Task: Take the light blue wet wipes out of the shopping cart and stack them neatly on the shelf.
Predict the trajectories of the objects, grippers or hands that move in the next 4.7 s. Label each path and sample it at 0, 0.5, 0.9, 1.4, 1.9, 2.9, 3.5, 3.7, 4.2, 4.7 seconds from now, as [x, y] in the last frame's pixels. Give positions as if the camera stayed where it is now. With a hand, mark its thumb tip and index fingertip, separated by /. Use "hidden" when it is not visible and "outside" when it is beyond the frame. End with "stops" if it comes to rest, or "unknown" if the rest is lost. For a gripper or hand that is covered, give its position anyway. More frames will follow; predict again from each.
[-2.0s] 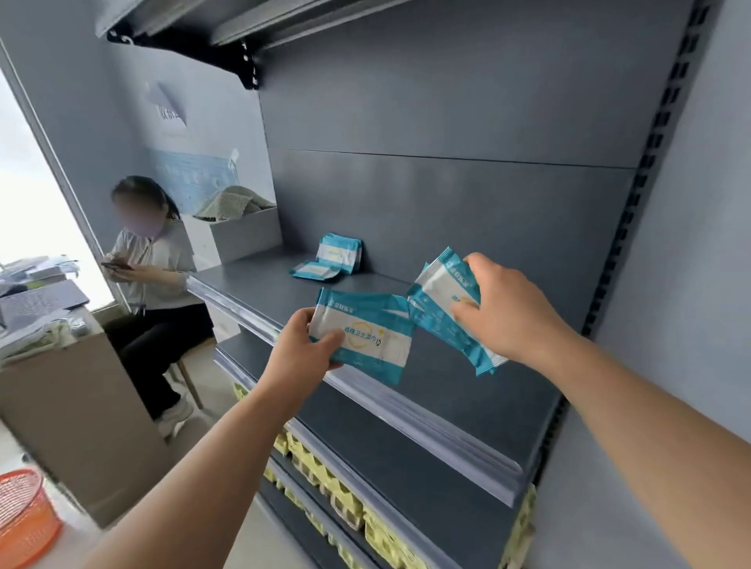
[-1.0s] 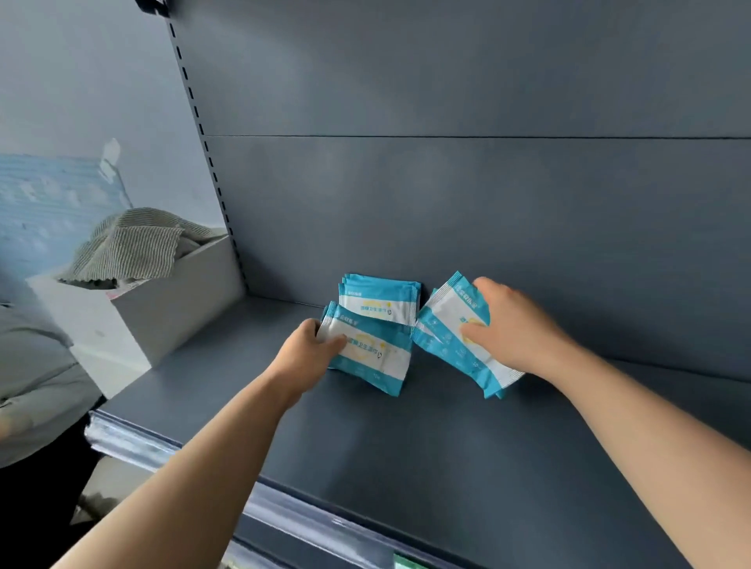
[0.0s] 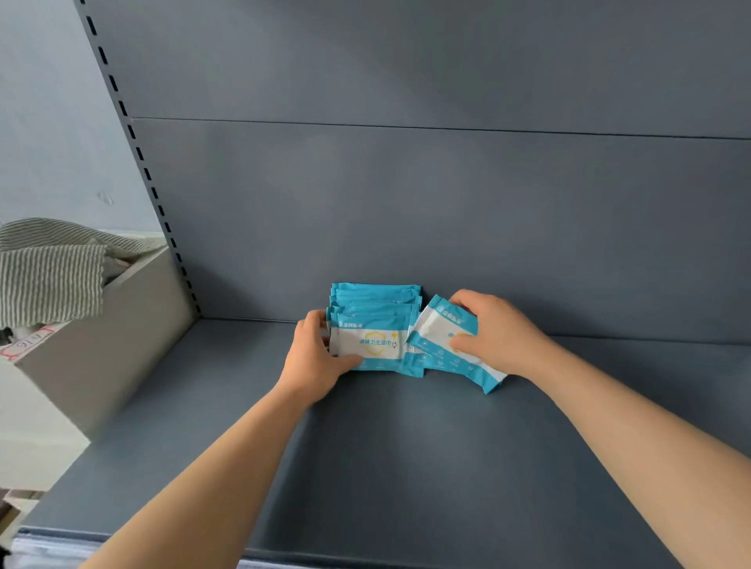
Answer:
bunch of light blue wet wipe packs: [370, 341] [358, 337] [343, 323] hidden hidden hidden hidden hidden hidden hidden
bunch of light blue wet wipe packs: [453, 343] [435, 338] [425, 338] [390, 348] [385, 360] [384, 349] hidden hidden hidden hidden
left hand: [362, 355]/[335, 318] [345, 333]/[325, 333] [356, 348]/[357, 347] [336, 341]/[332, 342] [331, 348]/[331, 340] [379, 347]/[368, 313] outside outside outside outside
right hand: [454, 339]/[446, 319] [442, 335]/[431, 316] [443, 333]/[445, 321] [408, 348]/[403, 319] [416, 370]/[438, 338] [445, 368]/[459, 332] outside outside outside outside

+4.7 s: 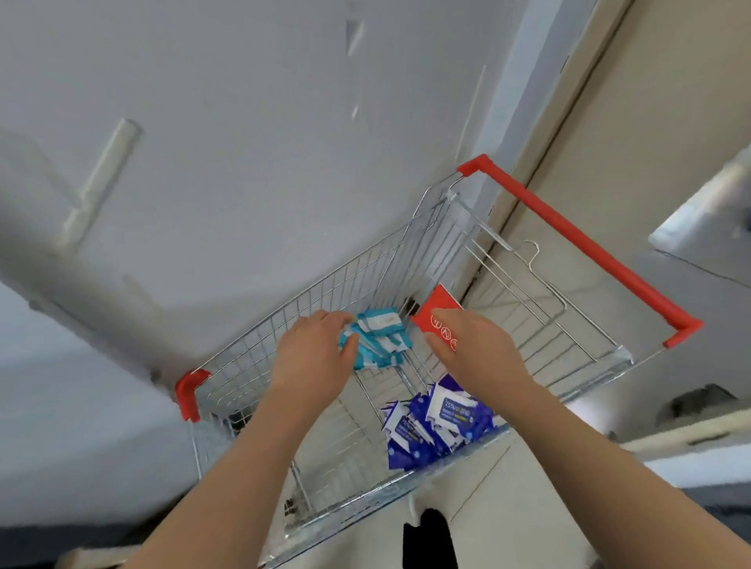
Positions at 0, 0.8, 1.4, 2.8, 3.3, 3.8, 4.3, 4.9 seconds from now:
bunch of light blue wet wipe packs: hidden hidden [361, 328] [347, 351] [338, 355] [338, 353] [315, 356] outside
bunch of light blue wet wipe packs: hidden [378, 320] [381, 319] [374, 341] [375, 338] [373, 339] [363, 320] [101, 486]
left hand: [354, 327]/[351, 309] [364, 326]/[357, 323] [353, 332]/[353, 332] [348, 359]/[338, 357] [337, 365]/[327, 364] [337, 364]/[332, 360] [314, 366]/[294, 366] outside
right hand: [428, 328]/[431, 310] [389, 325]/[383, 312] [383, 320]/[386, 310] [372, 345]/[376, 341] [380, 337]/[380, 336] [373, 341]/[373, 334] [369, 317]/[363, 306] [126, 426]/[64, 394]

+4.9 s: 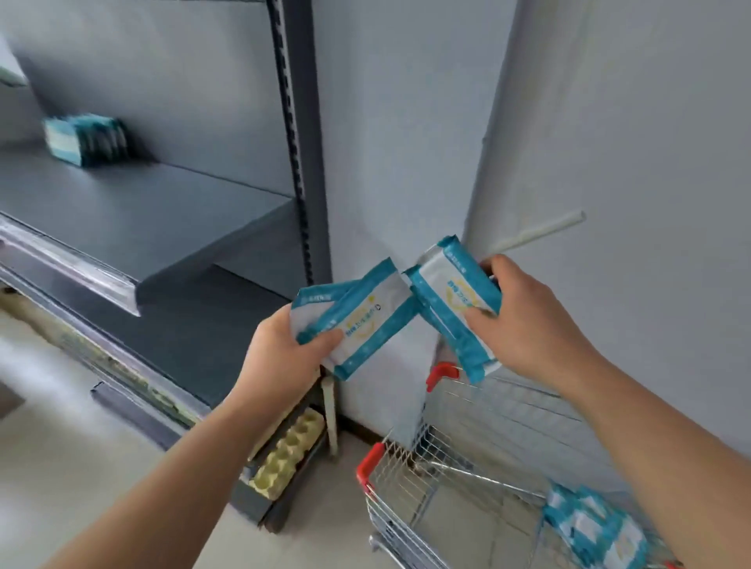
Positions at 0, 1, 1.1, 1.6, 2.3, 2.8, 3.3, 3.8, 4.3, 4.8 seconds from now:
bunch of light blue wet wipe packs: [352, 317] outside outside [33, 150] [36, 145] [46, 145] [62, 151] [59, 149] [41, 144] hidden
bunch of light blue wet wipe packs: [455, 306] [46, 124] [52, 121] [82, 142] [80, 143] [80, 143] [73, 148] [57, 149] [9, 119] outside
left hand: [341, 327]/[333, 314] outside outside [20, 147]/[21, 137] [15, 126]/[30, 131] [17, 139]/[32, 136] [46, 146]/[51, 129] [45, 145]/[43, 136] [32, 143]/[21, 137] [37, 153]/[34, 152]
right hand: [468, 305]/[467, 276] [87, 131]/[88, 119] [91, 127]/[92, 117] [114, 147]/[122, 141] [53, 150]/[63, 148] [67, 149]/[73, 147] [102, 150]/[125, 147] [86, 164]/[101, 162] [54, 136]/[67, 127] [37, 134]/[42, 124]

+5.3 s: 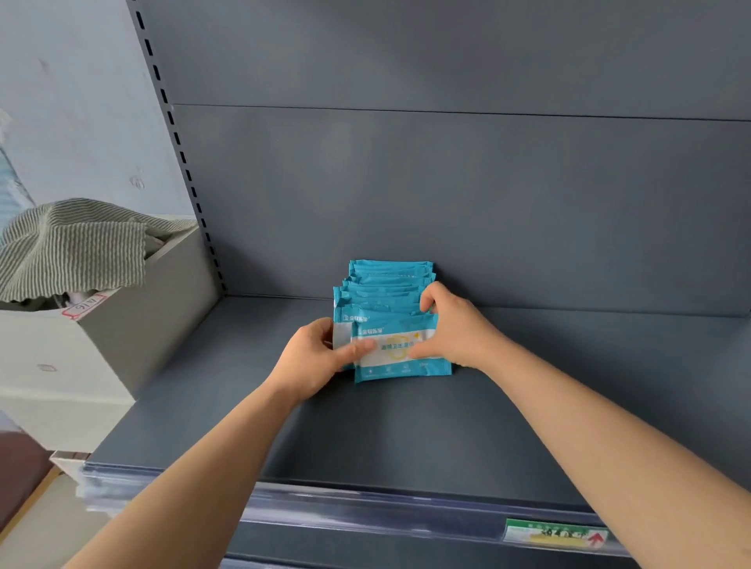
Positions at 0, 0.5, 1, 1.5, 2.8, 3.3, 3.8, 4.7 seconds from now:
bunch of light blue wet wipe packs: [395, 346] [383, 334] [382, 346] [364, 368] stops
left hand: [371, 339]/[360, 333] [364, 352]/[348, 312] [360, 359]/[338, 314] [528, 349]/[507, 328] outside outside outside outside
right hand: [407, 356]/[423, 314] [398, 344]/[420, 299] [402, 366]/[435, 281] [573, 364]/[577, 320] outside outside outside outside

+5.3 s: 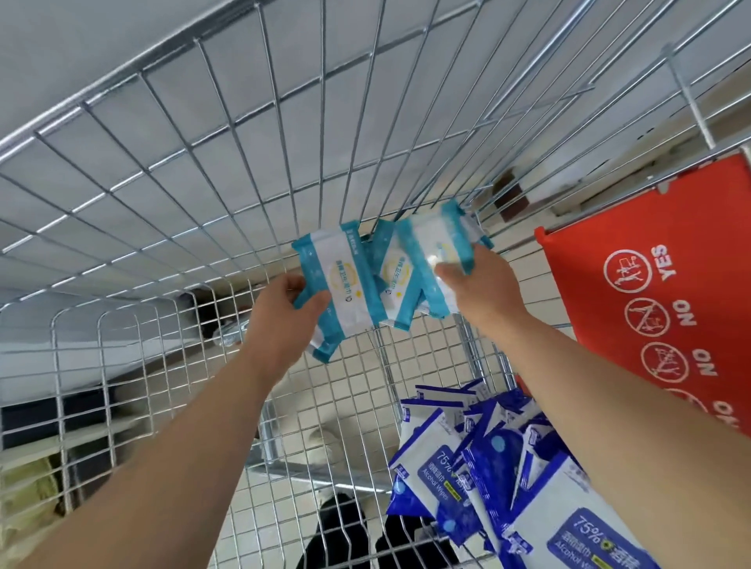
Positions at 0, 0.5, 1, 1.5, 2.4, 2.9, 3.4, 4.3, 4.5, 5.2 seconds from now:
bunch of light blue wet wipe packs: [340, 285] [331, 290] [230, 314] hidden hidden hidden hidden hidden hidden hidden
bunch of light blue wet wipe packs: [432, 260] [404, 268] [322, 274] hidden hidden hidden hidden hidden hidden hidden
left hand: [323, 290]/[317, 281] [313, 296]/[310, 279] [197, 334]/[162, 292] unknown
right hand: [439, 264]/[448, 270] [414, 274]/[417, 263] [384, 266]/[391, 243] unknown

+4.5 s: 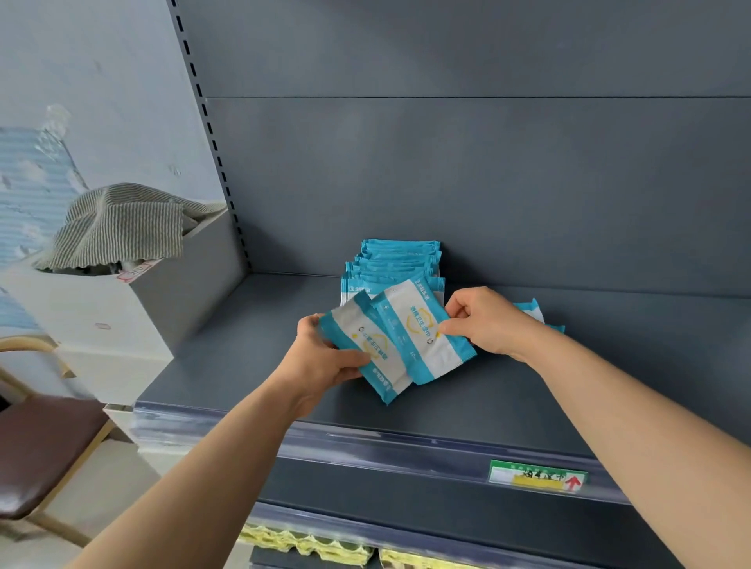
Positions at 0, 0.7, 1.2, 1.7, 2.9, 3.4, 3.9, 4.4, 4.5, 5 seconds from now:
bunch of light blue wet wipe packs: [397, 338] [406, 341] [398, 346] [395, 317] [389, 325] [355, 314] hidden hidden hidden hidden
bunch of light blue wet wipe packs: [528, 318] [528, 318] [528, 318] [528, 318] [474, 307] [418, 320] [394, 341] [387, 343] [389, 343] [393, 379]
left hand: [369, 355]/[342, 325] [363, 346]/[341, 316] [373, 337]/[355, 349] [371, 323]/[357, 299] [383, 326]/[345, 297] [377, 334]/[352, 306] [385, 353]/[359, 319] [368, 357]/[359, 313] [363, 363]/[355, 318] [414, 321]/[402, 280]
right hand: [436, 327]/[444, 323] [445, 334]/[440, 319] [417, 357]/[412, 334] [414, 316]/[422, 289] [479, 304]/[492, 294] [425, 320]/[431, 307] [399, 353]/[420, 284] [395, 359]/[427, 295] [397, 363]/[430, 294] [465, 350]/[484, 296]

